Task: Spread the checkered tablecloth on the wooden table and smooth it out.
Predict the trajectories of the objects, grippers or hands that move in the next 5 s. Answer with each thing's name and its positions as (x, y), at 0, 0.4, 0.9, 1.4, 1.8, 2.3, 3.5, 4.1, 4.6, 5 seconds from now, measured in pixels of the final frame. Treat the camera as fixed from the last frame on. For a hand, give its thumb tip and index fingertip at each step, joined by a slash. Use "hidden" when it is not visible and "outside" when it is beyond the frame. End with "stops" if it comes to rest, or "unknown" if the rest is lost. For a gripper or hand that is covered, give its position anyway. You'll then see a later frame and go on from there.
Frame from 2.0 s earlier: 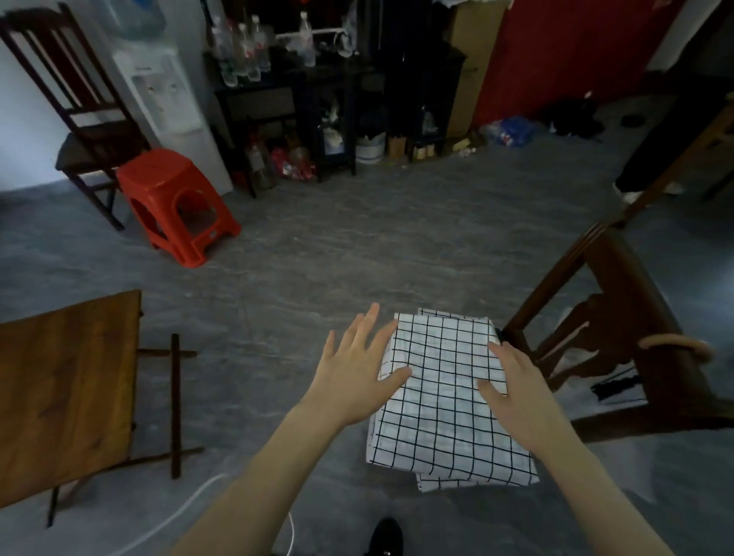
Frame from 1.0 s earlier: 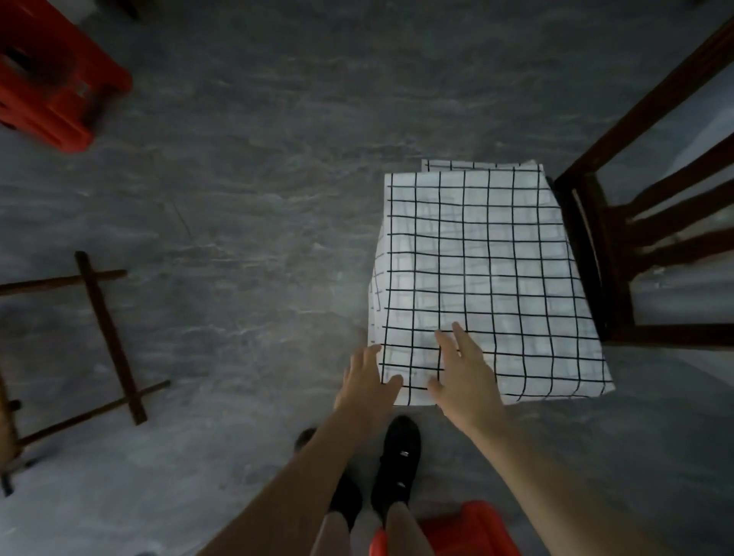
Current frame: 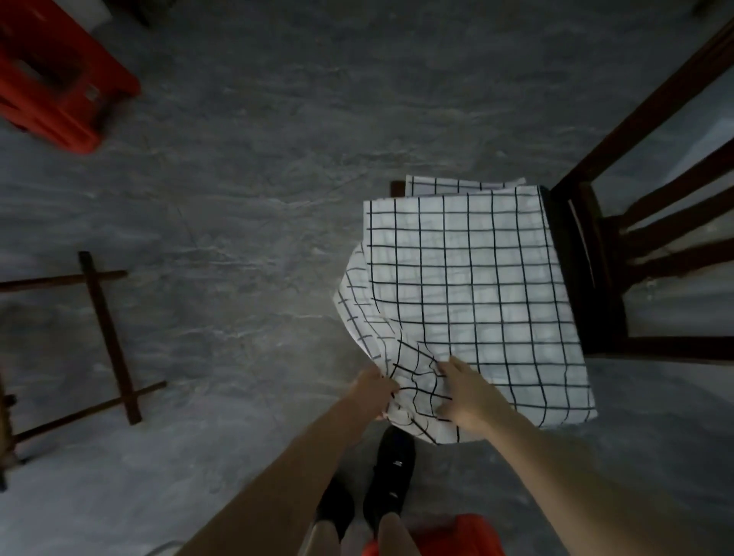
white checkered tablecloth: (464, 307) (367, 340) outside hidden hidden hidden hidden hidden hidden hidden
left hand: (393, 388)/(389, 389) (227, 387)/(222, 406) unknown
right hand: (435, 409)/(438, 357) (343, 410)/(343, 336) unknown

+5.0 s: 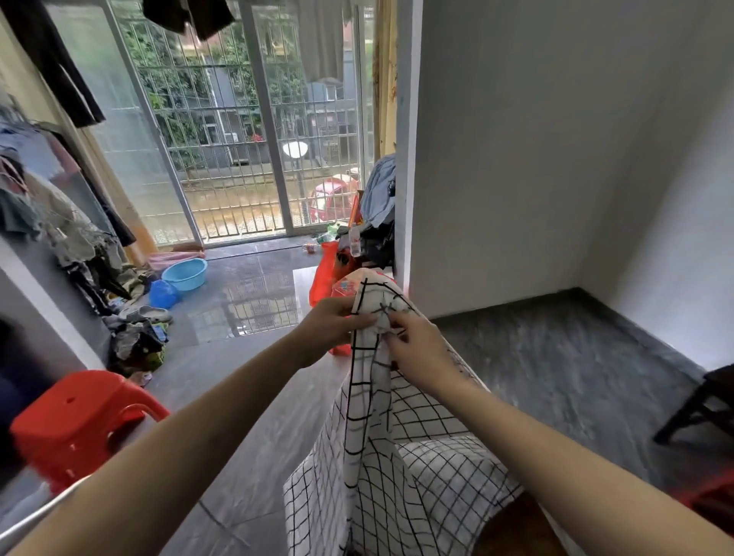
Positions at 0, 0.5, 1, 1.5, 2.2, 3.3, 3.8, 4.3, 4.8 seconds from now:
white checkered tablecloth: (396, 447) (397, 438) (427, 467) (432, 495) (437, 454) (412, 455) (413, 474) (402, 295) (386, 234)
left hand: (374, 319)/(380, 315) (350, 308)/(355, 304) (390, 326)/(393, 329) (395, 420)/(383, 394) (352, 346)/(358, 349) (274, 373)/(271, 374) (270, 400)/(283, 397) (302, 180)/(303, 176) (271, 124)/(280, 118)
right hand: (382, 328)/(371, 321) (481, 380)/(470, 384) (453, 377)/(478, 312) (418, 329)/(432, 332) (528, 352)/(544, 350) (535, 347)/(515, 336) (529, 409)/(530, 413) (513, 192)/(507, 200) (536, 154)/(540, 152)

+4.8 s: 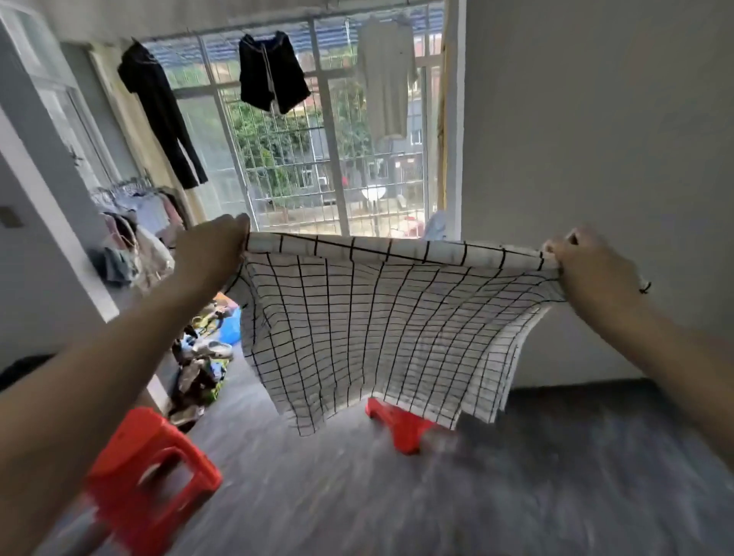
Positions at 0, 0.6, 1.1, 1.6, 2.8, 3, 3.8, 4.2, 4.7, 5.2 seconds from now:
white checkered tablecloth: (390, 327) (423, 519) outside outside outside outside outside outside outside outside
left hand: (222, 241)/(233, 234) outside outside outside outside outside outside outside outside outside
right hand: (557, 263)/(563, 260) outside outside outside outside outside outside outside outside outside

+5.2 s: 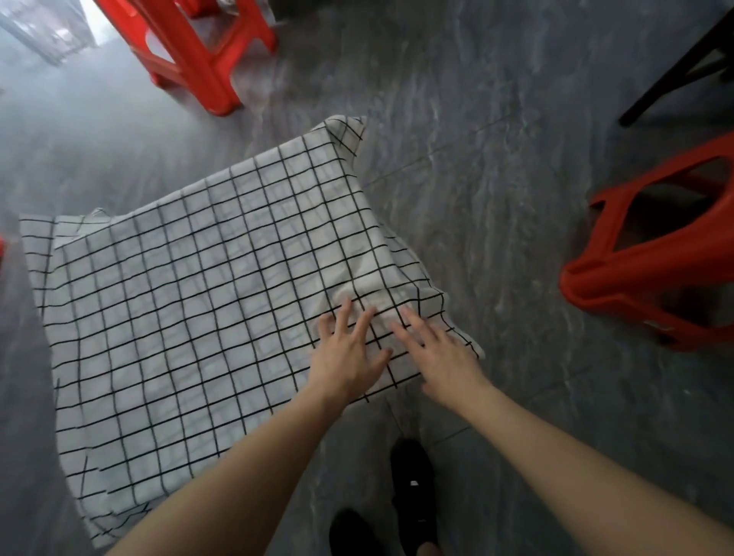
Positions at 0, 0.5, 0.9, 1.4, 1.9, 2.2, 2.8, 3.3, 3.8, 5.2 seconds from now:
white checkered tablecloth: (224, 321) (236, 311) (218, 315) (179, 317) (199, 318) (200, 315) (239, 300) (234, 300) (230, 303) (216, 307)
left hand: (393, 346)/(376, 303) (169, 433)/(159, 402) (70, 493)/(82, 459) (35, 494)/(53, 473) (82, 506)/(87, 489) (42, 424)/(39, 400) (133, 246)/(129, 239) (64, 296)/(56, 281) (55, 299)/(44, 284) (87, 326)/(69, 307)
right hand: (424, 381)/(394, 317) (372, 400)/(338, 338) (204, 460)/(159, 409) (133, 456)/(122, 402) (168, 459)/(125, 405) (155, 396)/(147, 345) (216, 235)/(233, 195) (327, 190)/(342, 168) (348, 177)/(349, 172) (256, 260)/(263, 220)

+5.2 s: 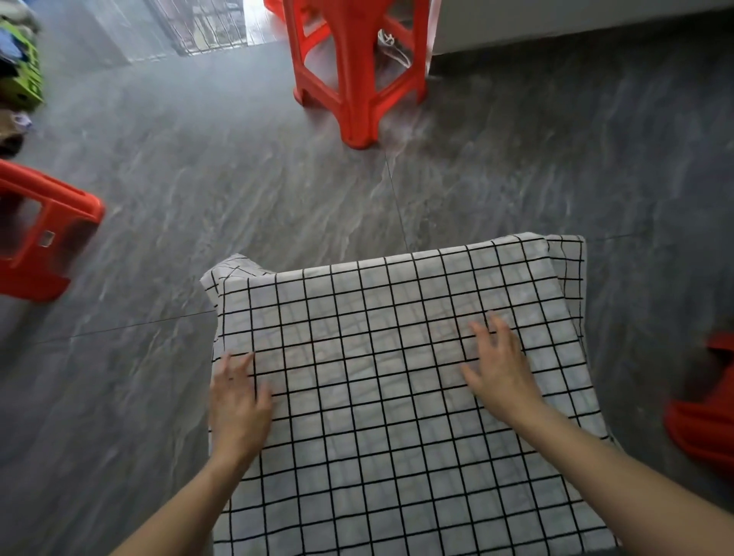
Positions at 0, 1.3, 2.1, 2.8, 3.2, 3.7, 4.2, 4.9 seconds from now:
white checkered tablecloth: (396, 395) (400, 401) (419, 399) (435, 391) (448, 394) (438, 403) (407, 409) (415, 407)
left hand: (266, 382)/(248, 354) (275, 396)/(234, 386) (298, 407)/(293, 361) (467, 387)/(462, 341) (389, 399)/(394, 354) (250, 451)/(234, 429) (177, 439)/(176, 424) (285, 410)/(236, 404)
right hand: (461, 364)/(473, 322) (501, 372)/(552, 351) (587, 352)/(618, 338) (604, 335)/(613, 347) (608, 358)/(645, 338) (587, 365)/(630, 340) (605, 369)/(612, 354) (544, 359)/(580, 352)

